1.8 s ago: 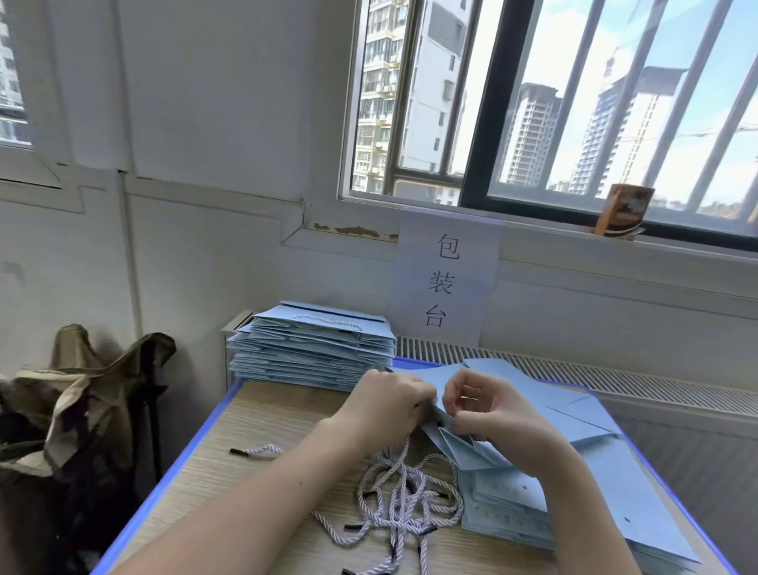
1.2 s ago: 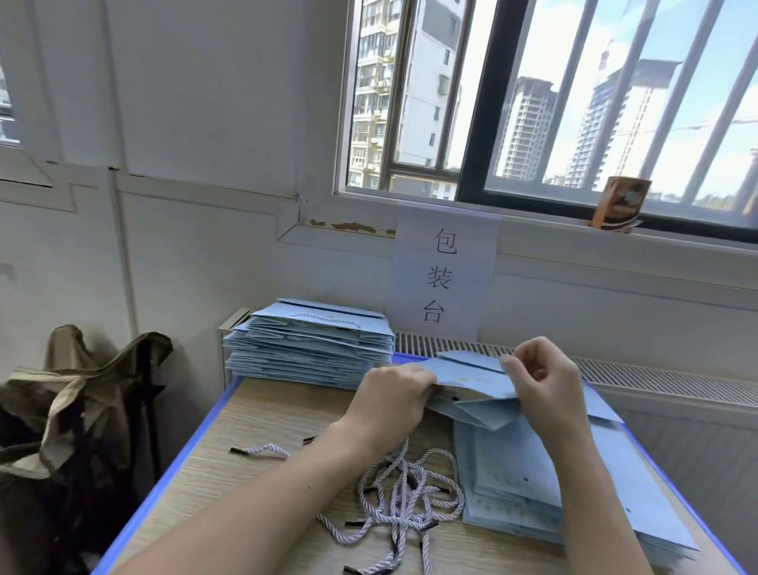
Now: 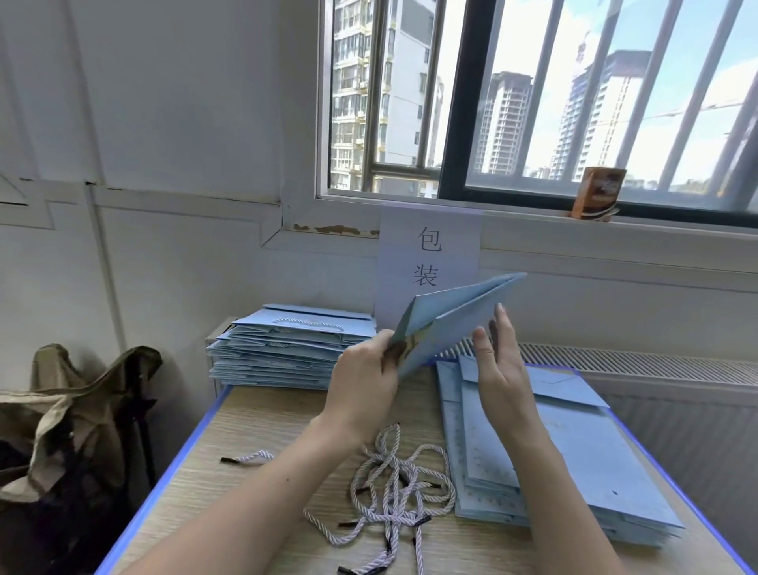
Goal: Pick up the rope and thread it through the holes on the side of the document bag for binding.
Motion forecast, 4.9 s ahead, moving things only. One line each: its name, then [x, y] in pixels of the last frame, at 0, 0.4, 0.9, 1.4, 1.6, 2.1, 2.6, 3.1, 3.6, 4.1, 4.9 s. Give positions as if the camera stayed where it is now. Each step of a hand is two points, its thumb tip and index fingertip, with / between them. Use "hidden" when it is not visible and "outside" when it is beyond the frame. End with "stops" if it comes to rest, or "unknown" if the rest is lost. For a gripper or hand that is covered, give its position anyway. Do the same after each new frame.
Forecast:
light blue paper bag: [450, 314] [411, 323] [408, 322] [404, 328] [436, 321] [509, 413] [502, 407] [505, 406] [486, 399] [478, 405] [491, 401]
white twisted rope with black tips: hidden [396, 440] [403, 431] [461, 368] [465, 376] [468, 418] [461, 407] [451, 398] [434, 402] [449, 369] [437, 382]
left hand: [397, 345]/[402, 353] [392, 341]/[400, 352] [392, 340]/[397, 351] [391, 333]/[401, 330] [399, 345]/[415, 341] [397, 379]/[394, 379] [409, 399]/[399, 383] [387, 384]/[397, 388] [399, 400]/[428, 394] [397, 392]/[417, 392] [400, 393]/[415, 384]
right hand: [475, 330]/[493, 303] [401, 428]/[407, 421] [410, 407]/[418, 414] [465, 346]/[453, 324] [458, 350]/[444, 332] [445, 362]/[447, 361] [456, 443]/[486, 446] [449, 410]/[468, 420] [406, 445]/[463, 433] [442, 379]/[447, 379] [431, 392]/[427, 398]

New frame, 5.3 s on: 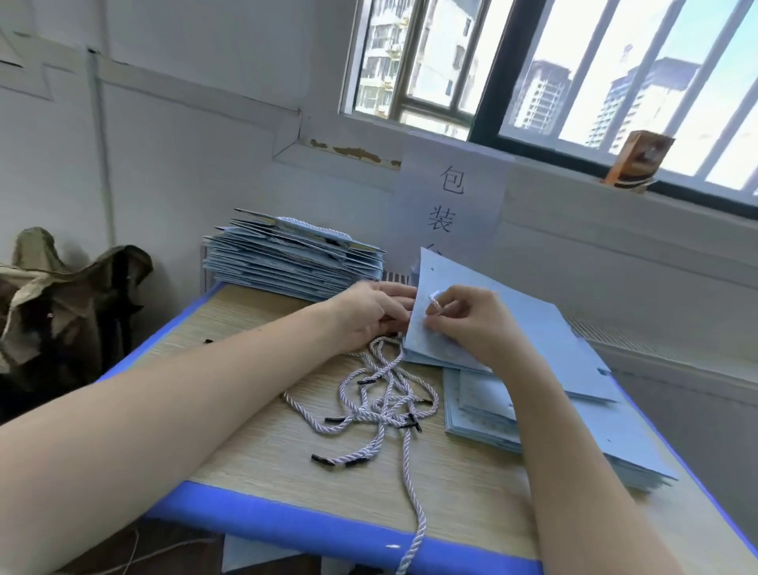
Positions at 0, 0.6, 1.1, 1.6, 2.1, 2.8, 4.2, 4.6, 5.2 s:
light blue paper bag: [509, 322] [506, 337] [512, 336] [520, 336] [513, 334] [531, 369] [527, 365] [526, 362] [499, 259]
white twisted rope with black tips: [436, 302] [441, 299] [450, 308] [461, 300] [451, 326] [458, 333] [457, 340] [458, 338] [474, 311]
left hand: [403, 326]/[423, 301] [413, 333]/[437, 302] [388, 323]/[425, 295] [411, 320]/[430, 288] [423, 294]/[422, 302] [436, 336]/[439, 298] [427, 323]/[431, 302] [431, 320]/[438, 288] [457, 269]/[468, 209]
right hand: [427, 322]/[432, 317] [432, 293]/[438, 318] [462, 289]/[461, 296] [475, 286]/[467, 289] [451, 282]/[436, 292] [465, 294]/[464, 287] [452, 296]/[445, 297] [460, 289]/[454, 290] [493, 232]/[489, 233]

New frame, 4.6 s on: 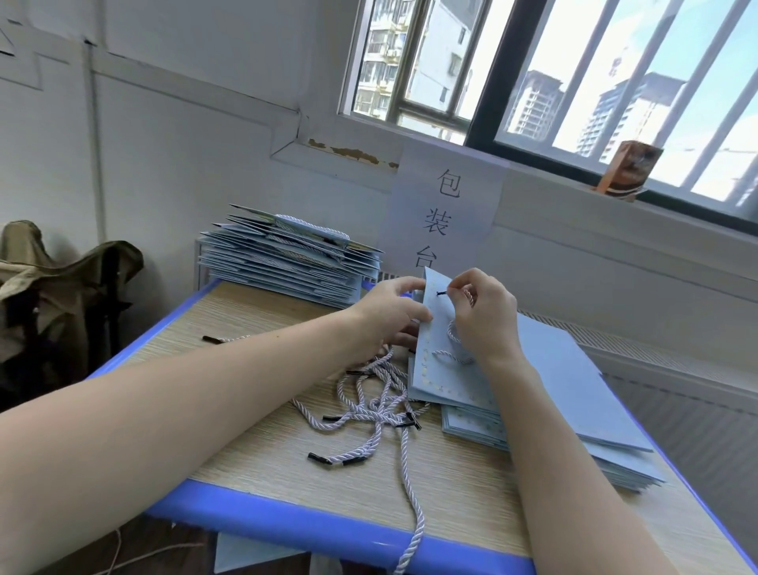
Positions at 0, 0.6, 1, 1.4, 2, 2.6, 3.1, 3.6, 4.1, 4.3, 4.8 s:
light blue paper bag: [521, 362] [498, 259] [515, 207] [506, 204] [478, 208] [446, 234] [472, 217] [468, 232] [473, 283] [471, 292] [481, 281]
white twisted rope with black tips: [454, 338] [472, 310] [477, 309] [466, 307] [471, 321] [451, 321] [449, 316] [450, 324] [479, 349] [467, 359] [480, 351]
left hand: [428, 319]/[436, 287] [457, 268]/[468, 209] [448, 242]/[480, 185] [442, 238]/[476, 200] [450, 247]/[472, 198] [446, 255]/[466, 233] [446, 238]/[459, 209] [467, 260]/[475, 227] [494, 303]/[495, 288] [491, 316]/[493, 295] [494, 302]/[498, 284]
right hand: [457, 289]/[450, 290] [492, 232]/[488, 233] [495, 223]/[493, 223] [487, 224]/[482, 225] [473, 236]/[473, 236] [467, 264]/[459, 257] [474, 248]/[472, 247] [482, 258]/[483, 248] [492, 318]/[489, 312] [484, 325]/[470, 319] [504, 321]/[496, 315]

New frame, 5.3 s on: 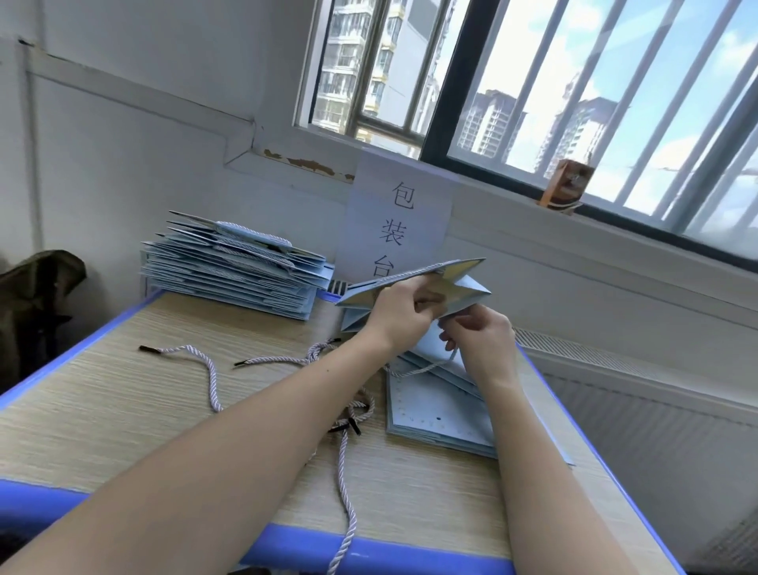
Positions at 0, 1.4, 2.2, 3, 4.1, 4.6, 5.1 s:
light blue paper bag: [426, 285] [422, 283] [421, 286] [423, 287] [426, 306] [441, 299] [436, 300]
white twisted rope with black tips: [436, 364] [441, 360] [441, 357] [440, 354] [420, 268] [453, 335] [434, 331]
left hand: [440, 305]/[444, 279] [440, 297]/[445, 278] [435, 302]/[444, 285] [427, 291]/[439, 294] [376, 222]/[386, 225] [424, 300]/[423, 307] [393, 301]/[411, 272]
right hand: [451, 326]/[446, 326] [454, 311]/[448, 305] [445, 310]/[445, 303] [446, 295]/[437, 300] [464, 310]/[465, 311] [465, 310]/[480, 287] [457, 311]/[465, 288]

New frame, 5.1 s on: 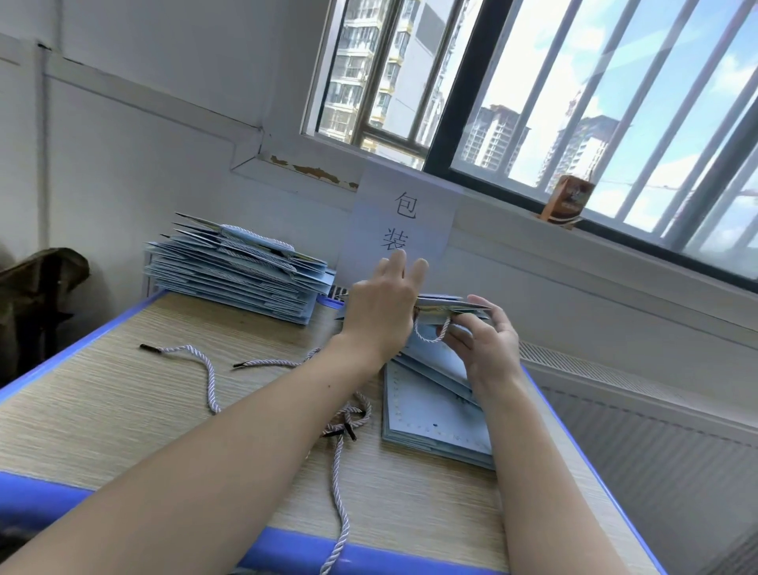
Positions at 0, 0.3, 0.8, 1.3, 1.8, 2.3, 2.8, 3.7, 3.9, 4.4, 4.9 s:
light blue paper bag: [436, 308] [430, 300] [447, 315] [435, 302] [443, 306] [442, 298] [439, 307] [427, 310] [431, 309] [454, 307] [452, 307]
white twisted rope with black tips: [432, 339] [415, 338] [450, 317] [431, 308] [443, 300] [440, 294] [451, 304] hidden hidden [475, 309] [457, 308]
left hand: [393, 308]/[411, 280] [392, 299]/[397, 301] [442, 317]/[427, 313] [391, 305]/[399, 310] [423, 300]/[425, 299] [425, 287]/[418, 298] [431, 308]/[421, 320] [417, 310]/[416, 317] [428, 314]/[419, 321] [455, 348]/[438, 328] [396, 331]/[428, 312]
right hand: [456, 320]/[464, 298] [428, 317]/[455, 289] [454, 327]/[479, 315] [447, 319]/[467, 304] [465, 313]/[491, 287] [469, 302]/[473, 284] [465, 312]/[472, 306] [450, 323]/[449, 326] [453, 318]/[451, 319] [476, 315]/[499, 309] [491, 304]/[524, 312]

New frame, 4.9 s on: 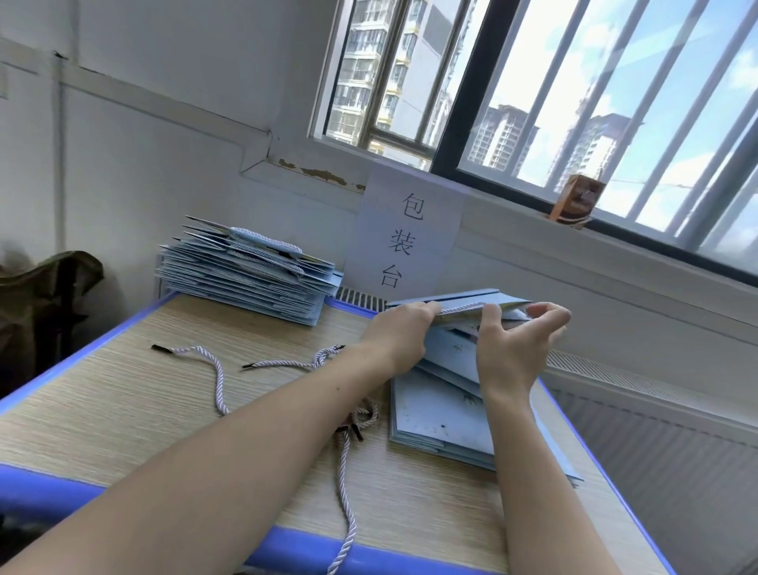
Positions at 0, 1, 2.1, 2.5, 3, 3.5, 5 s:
light blue paper bag: [459, 308] [471, 295] [468, 295] [465, 305] [467, 310] [474, 307] [472, 293]
left hand: [403, 332]/[435, 314] [450, 319]/[451, 303] [428, 308]/[444, 309] [431, 337]/[424, 331] [415, 324]/[431, 329] [420, 316]/[445, 317] [440, 309]/[444, 284]
right hand: [499, 305]/[532, 313] [482, 309]/[473, 311] [483, 314]/[491, 301] [475, 324]/[479, 315] [479, 324]/[472, 333] [472, 321]/[460, 338] [488, 309]/[500, 303]

